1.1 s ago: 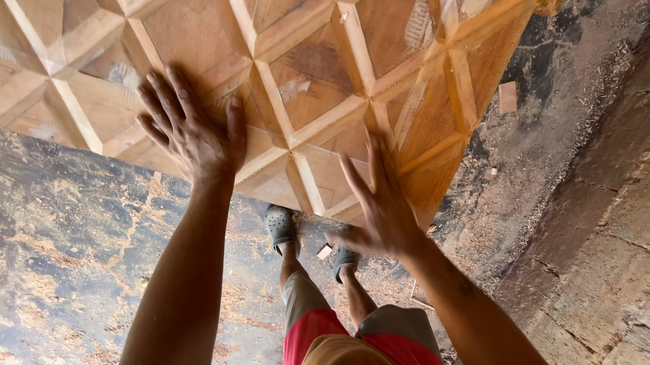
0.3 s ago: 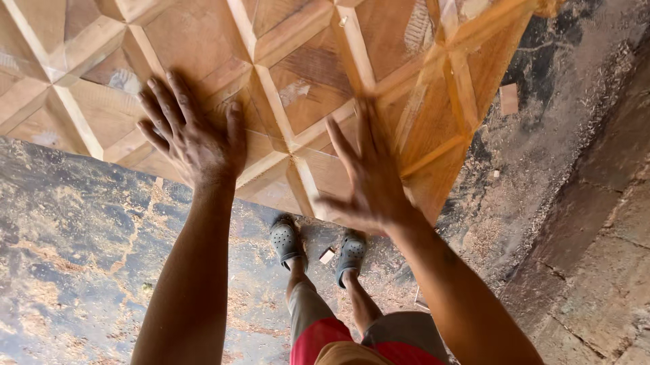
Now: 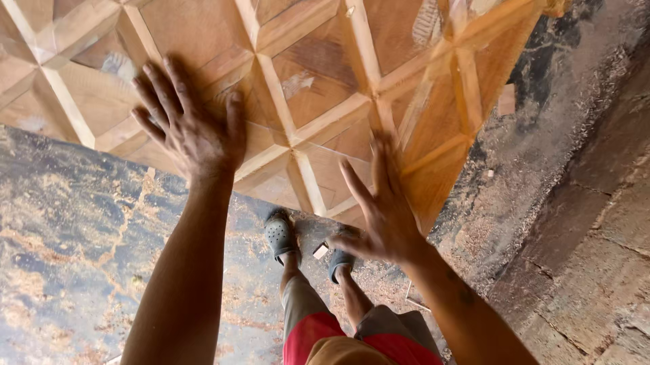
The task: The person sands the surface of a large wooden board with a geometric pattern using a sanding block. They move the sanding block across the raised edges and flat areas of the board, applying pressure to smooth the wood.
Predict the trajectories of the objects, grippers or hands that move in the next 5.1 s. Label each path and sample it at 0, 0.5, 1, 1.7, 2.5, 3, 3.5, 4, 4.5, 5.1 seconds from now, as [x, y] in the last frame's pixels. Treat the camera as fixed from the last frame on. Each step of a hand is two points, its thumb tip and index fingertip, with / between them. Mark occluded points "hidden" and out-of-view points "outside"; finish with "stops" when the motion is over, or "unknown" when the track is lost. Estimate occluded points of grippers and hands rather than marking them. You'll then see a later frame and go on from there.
small folded piece of purple sandpaper: [380, 137] [364, 88] [372, 143] [386, 138] [383, 156] [397, 198] [393, 142] [388, 145] [396, 154] [378, 147]
left hand: [230, 86]/[157, 56] [232, 88]/[159, 57] [232, 79]/[158, 48] [237, 77]/[161, 46] [229, 86]/[156, 57] [233, 84]/[159, 55] [233, 84]/[160, 55] [234, 85]/[159, 55] [232, 85]/[157, 51] [386, 178]/[351, 155]
right hand: [329, 238]/[346, 155] [319, 192]/[330, 118] [327, 236]/[337, 158] [340, 240]/[358, 159] [332, 243]/[358, 163] [405, 224]/[404, 208] [386, 186]/[400, 153] [356, 229]/[389, 162] [403, 161]/[412, 140] outside

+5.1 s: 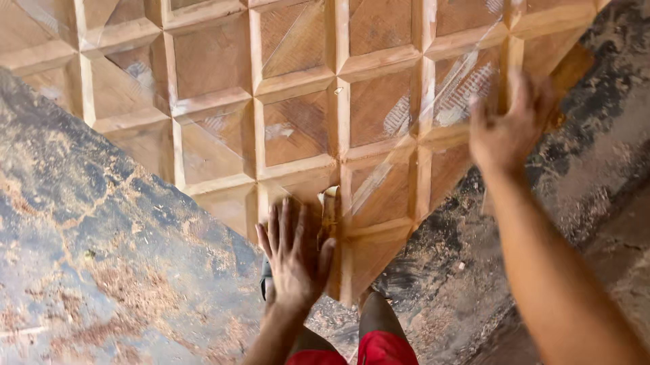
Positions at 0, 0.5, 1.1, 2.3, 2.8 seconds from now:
small folded piece of purple sandpaper: [329, 203] [354, 205] [350, 186] [346, 173] [346, 223]
left hand: [327, 232]/[303, 202] [363, 242]/[344, 214] [390, 223]/[339, 196] [387, 214]/[334, 182] [386, 258]/[334, 223]
right hand: [472, 86]/[516, 67] [504, 41]/[577, 21] [507, 36]/[547, 43] [518, 29]/[575, 18] [512, 30]/[552, 33]

